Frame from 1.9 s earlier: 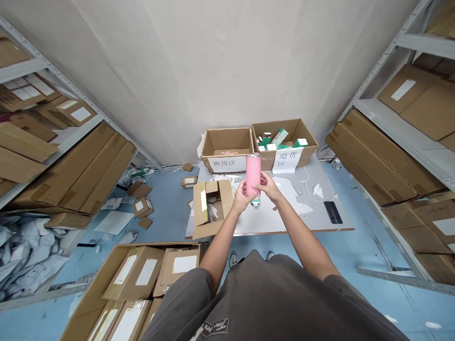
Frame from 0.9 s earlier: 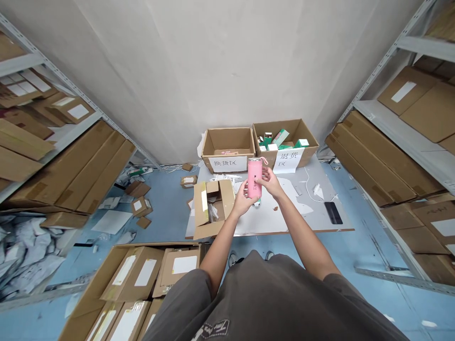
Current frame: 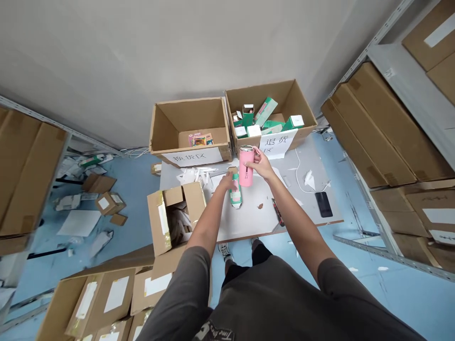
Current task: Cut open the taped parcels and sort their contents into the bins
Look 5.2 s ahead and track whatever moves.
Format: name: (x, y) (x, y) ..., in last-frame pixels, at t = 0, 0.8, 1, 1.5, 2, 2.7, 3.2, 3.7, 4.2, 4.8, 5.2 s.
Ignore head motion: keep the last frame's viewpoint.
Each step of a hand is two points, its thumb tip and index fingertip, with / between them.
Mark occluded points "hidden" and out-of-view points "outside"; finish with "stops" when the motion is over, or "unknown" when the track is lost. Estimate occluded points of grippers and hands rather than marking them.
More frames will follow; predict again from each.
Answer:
pink tumbler: (246, 167) (248, 196) (244, 210) (241, 217) (238, 216) (239, 213) (243, 217) hidden hidden hidden hidden
green and white product box: (235, 192) (238, 210) (235, 215) (239, 222) (238, 221) (238, 220) (238, 211) (239, 213) (241, 213) (238, 218) (237, 219)
left hand: (240, 188)/(235, 172) (237, 215)/(239, 213) (237, 225)/(239, 223) (243, 225)/(236, 203) (243, 224)/(238, 206) (240, 225)/(240, 208) (245, 219)/(245, 212) (239, 220)/(243, 219) (238, 216)/(241, 211) (235, 221)/(237, 214) (235, 219)/(238, 216)
right hand: (244, 163)/(249, 146) (249, 197)/(261, 183) (245, 213)/(256, 199) (240, 220)/(252, 209) (237, 222)/(242, 206) (239, 221)/(241, 209) (242, 222)/(240, 212) (244, 222)/(240, 212) (244, 223)/(245, 206) (243, 220)/(240, 207) (242, 220)/(239, 212)

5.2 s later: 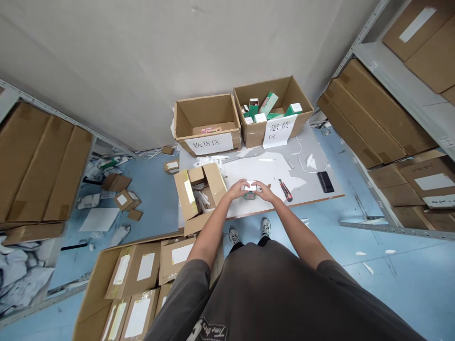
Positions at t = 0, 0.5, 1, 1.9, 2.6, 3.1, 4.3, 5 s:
green and white product box: (250, 190) (251, 191) (253, 191) (238, 172) (212, 180) (222, 175) (278, 90) (269, 106)
left hand: (247, 192)/(250, 189) (249, 198)/(249, 193) (251, 197)/(252, 184) (231, 185)/(229, 167) (199, 207)/(188, 194) (218, 193)/(207, 176) (284, 86)/(282, 67) (273, 89)/(271, 71)
right hand: (253, 192)/(251, 186) (255, 198)/(251, 191) (252, 197)/(251, 187) (236, 183)/(234, 169) (207, 192)/(203, 178) (217, 189)/(215, 173) (286, 84)/(288, 67) (289, 85)/(292, 65)

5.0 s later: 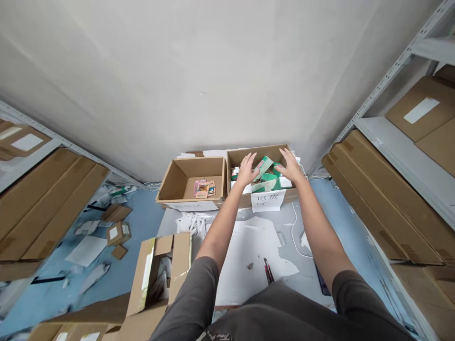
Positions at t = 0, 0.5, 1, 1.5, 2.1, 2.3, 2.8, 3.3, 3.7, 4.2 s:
opened cardboard box with packing paper: (159, 279) (159, 279) (159, 279) (162, 284) (177, 269) (175, 271) (166, 274) (188, 268) (206, 268) (204, 269)
left hand: (258, 170)/(256, 154) (204, 209)/(198, 190) (142, 283)/(134, 262) (138, 325)/(139, 300) (149, 323)/(161, 302) (146, 326)/(156, 306) (128, 324)/(126, 307) (165, 323)/(170, 304) (184, 311)/(190, 302) (187, 310)/(191, 303)
right hand: (275, 167)/(279, 149) (237, 201)/(236, 179) (178, 274)/(178, 246) (155, 313)/(152, 285) (170, 321)/(170, 293) (177, 320)/(179, 293) (178, 317)/(182, 295) (192, 316)/(198, 300) (212, 315)/(216, 300) (213, 314)/(211, 299)

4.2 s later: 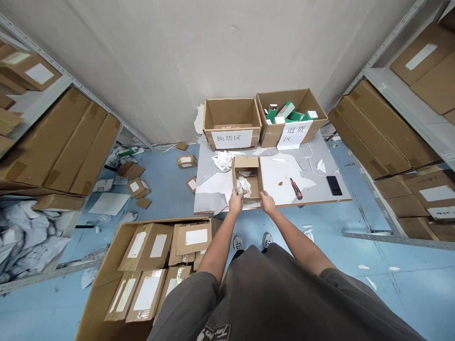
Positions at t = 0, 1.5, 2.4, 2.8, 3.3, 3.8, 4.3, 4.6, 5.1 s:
opened cardboard box with packing paper: (247, 180) (261, 179) (283, 175) (339, 186) (374, 213) (333, 238) stops
left hand: (242, 201)/(243, 198) (253, 200)/(256, 198) (275, 195)/(278, 193) (338, 204)/(340, 202) (383, 223)/(388, 225) (366, 215)/(372, 211) (312, 196)/(310, 183) (253, 223)/(241, 213) (201, 300)/(176, 310)
right hand: (263, 200)/(258, 194) (276, 204)/(272, 196) (295, 203)/(294, 196) (360, 218)/(358, 214) (402, 244)/(400, 240) (397, 231)/(398, 225) (344, 190)/(344, 179) (283, 194)/(279, 181) (211, 245)/(196, 236)

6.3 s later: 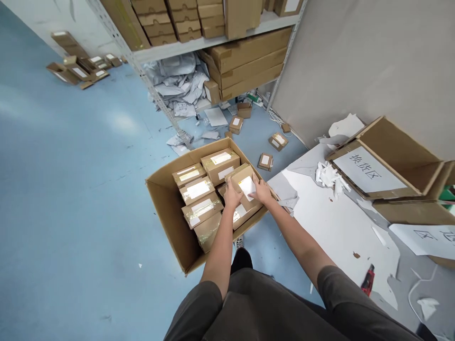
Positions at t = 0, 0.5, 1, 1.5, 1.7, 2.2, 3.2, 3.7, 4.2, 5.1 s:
small taped parcel with white label: (247, 187) (298, 179) (351, 215) (336, 221) (336, 222) (337, 221) (350, 226) (351, 224) (344, 230) (350, 223)
left hand: (242, 192)/(229, 176) (296, 183)/(290, 153) (353, 217)/(357, 195) (328, 227)/(334, 214) (323, 235)/(331, 219) (321, 228)/(333, 218) (356, 221)/(356, 208) (344, 230)/(354, 218) (352, 222)/(358, 210) (338, 227)/(344, 220)
right hand: (249, 196)/(253, 174) (300, 189)/(325, 169) (359, 227)/(379, 219) (338, 237)/(349, 231) (332, 244)/(347, 235) (339, 245)/(345, 234) (378, 237)/(383, 232) (357, 243)/(365, 234) (372, 234)/(372, 227) (351, 244)/(355, 236)

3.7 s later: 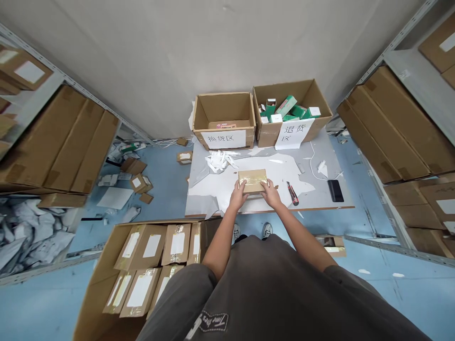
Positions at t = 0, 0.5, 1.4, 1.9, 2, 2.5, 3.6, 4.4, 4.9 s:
left hand: (248, 194)/(245, 180) (247, 184)/(244, 172) (246, 194)/(247, 184) (249, 176)/(243, 168) (249, 175)/(243, 167) (254, 188)/(248, 173) (249, 186)/(245, 173) (250, 203)/(248, 189) (250, 201)/(247, 187)
right hand: (261, 192)/(259, 182) (261, 177)/(260, 171) (263, 193)/(262, 184) (265, 170)/(265, 165) (265, 170)/(266, 165) (264, 188)/(265, 175) unknown

